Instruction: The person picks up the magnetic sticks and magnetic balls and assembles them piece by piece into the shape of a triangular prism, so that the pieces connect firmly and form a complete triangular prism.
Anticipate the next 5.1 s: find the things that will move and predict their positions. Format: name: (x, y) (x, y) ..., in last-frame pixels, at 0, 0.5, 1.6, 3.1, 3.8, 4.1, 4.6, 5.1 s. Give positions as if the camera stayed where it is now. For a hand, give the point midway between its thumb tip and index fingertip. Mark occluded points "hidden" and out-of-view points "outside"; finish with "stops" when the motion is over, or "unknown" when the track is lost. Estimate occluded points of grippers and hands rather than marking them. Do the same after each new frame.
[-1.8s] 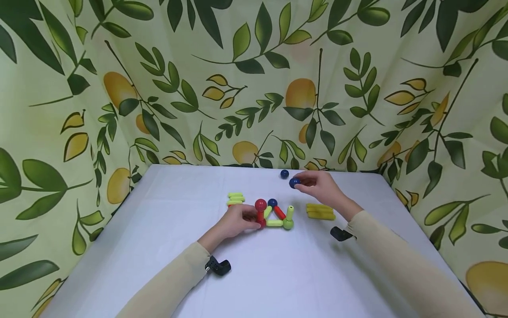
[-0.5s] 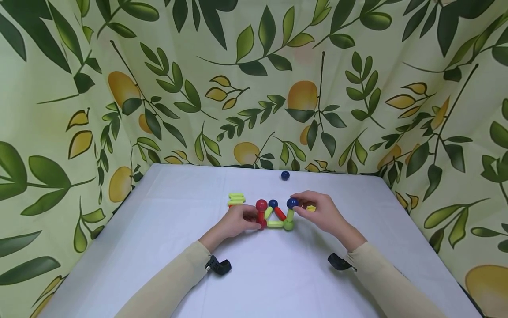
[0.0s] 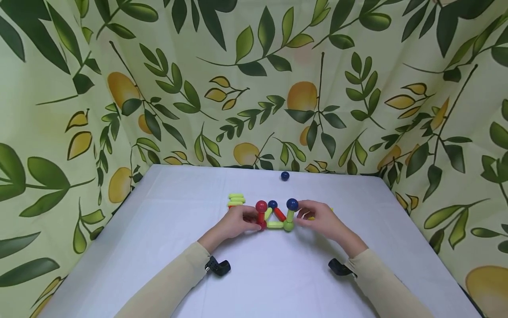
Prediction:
short red magnetic stick: hidden (240, 209) (238, 209) (260, 200) (263, 204) (265, 203) (267, 202) (274, 199)
left hand: (264, 226) (245, 203) (239, 213) (263, 203) (266, 207) (266, 207) (257, 199) (252, 201)
right hand: (297, 216) (293, 223) (290, 226) (290, 229) stops

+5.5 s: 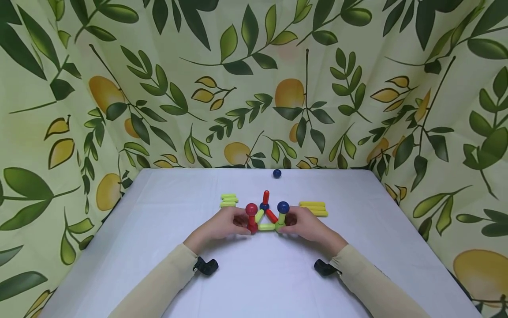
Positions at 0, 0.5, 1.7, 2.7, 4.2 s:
long yellow magnetic stick: (318, 214) hidden (310, 218) (283, 188) (266, 214)
right hand: (280, 228) (292, 219) (313, 222) (285, 189) (267, 215)

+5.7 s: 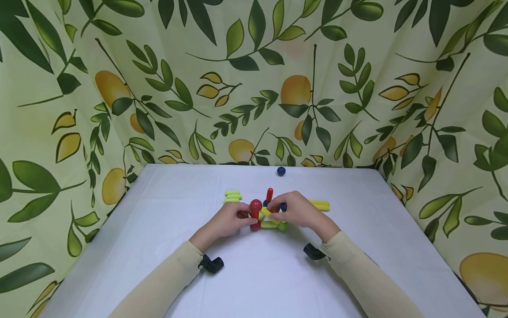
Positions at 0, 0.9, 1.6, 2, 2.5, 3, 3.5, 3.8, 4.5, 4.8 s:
short red magnetic stick: (269, 194) (269, 194) (269, 194) (269, 194) (273, 197) (277, 201) stops
right hand: (270, 216) (270, 216) (269, 214) (270, 211) (286, 191) (278, 207) (278, 209) (286, 191) (281, 168) (282, 173)

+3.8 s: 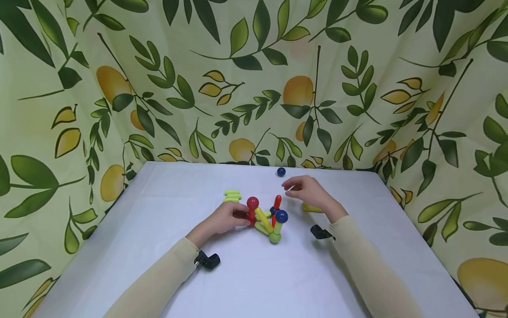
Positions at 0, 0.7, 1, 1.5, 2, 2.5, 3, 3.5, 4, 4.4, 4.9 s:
blue magnetic ball: (281, 171) (280, 171) (282, 173) (281, 175) (284, 170) (285, 177) (283, 186) (279, 192) stops
right hand: (286, 192) (282, 168) (282, 173) (282, 175) (285, 168) (287, 177) (284, 187) (280, 193) (277, 193) (281, 201) (279, 213)

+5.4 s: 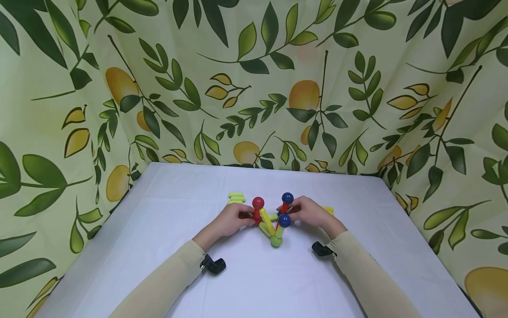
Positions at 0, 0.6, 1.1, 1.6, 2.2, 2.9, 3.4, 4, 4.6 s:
blue magnetic ball: (284, 221) (284, 221) (285, 221) (283, 221) (283, 221) (280, 222) (288, 217) (293, 213) (292, 212)
short light green magnetic stick: (235, 202) (235, 202) hidden hidden (237, 204) (237, 200) (251, 196) (280, 198) (278, 204)
left hand: (258, 220) (258, 219) (261, 218) (258, 211) (238, 205) (238, 203) (253, 200) (281, 202) (280, 206)
right hand: (284, 216) (316, 197) (290, 217) (290, 220) (296, 224) (274, 240) (281, 236) (288, 230) (288, 229)

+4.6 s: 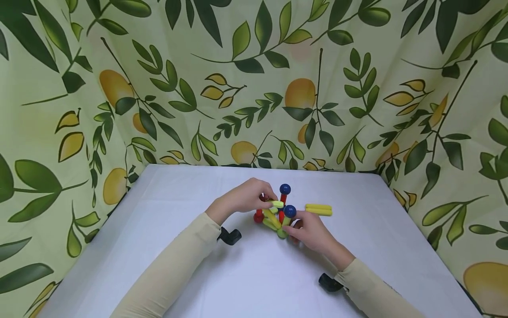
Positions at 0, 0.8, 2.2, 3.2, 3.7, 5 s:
blue magnetic ball: (290, 211) (288, 211) (268, 215) (263, 215) (263, 214) (256, 212)
short red magnetic stick: (283, 199) (283, 200) (288, 215) stops
long yellow magnetic stick: (271, 218) (271, 218) (261, 210) hidden hidden hidden
blue magnetic ball: (285, 189) (285, 189) (291, 205) stops
short light green magnetic stick: (275, 204) (274, 207) (265, 201) (264, 201) stops
left hand: (277, 206) (259, 196) (261, 212) (259, 226) (262, 229) (259, 225)
right hand: (286, 228) (285, 233) (269, 239) (292, 219) (321, 205) (320, 218)

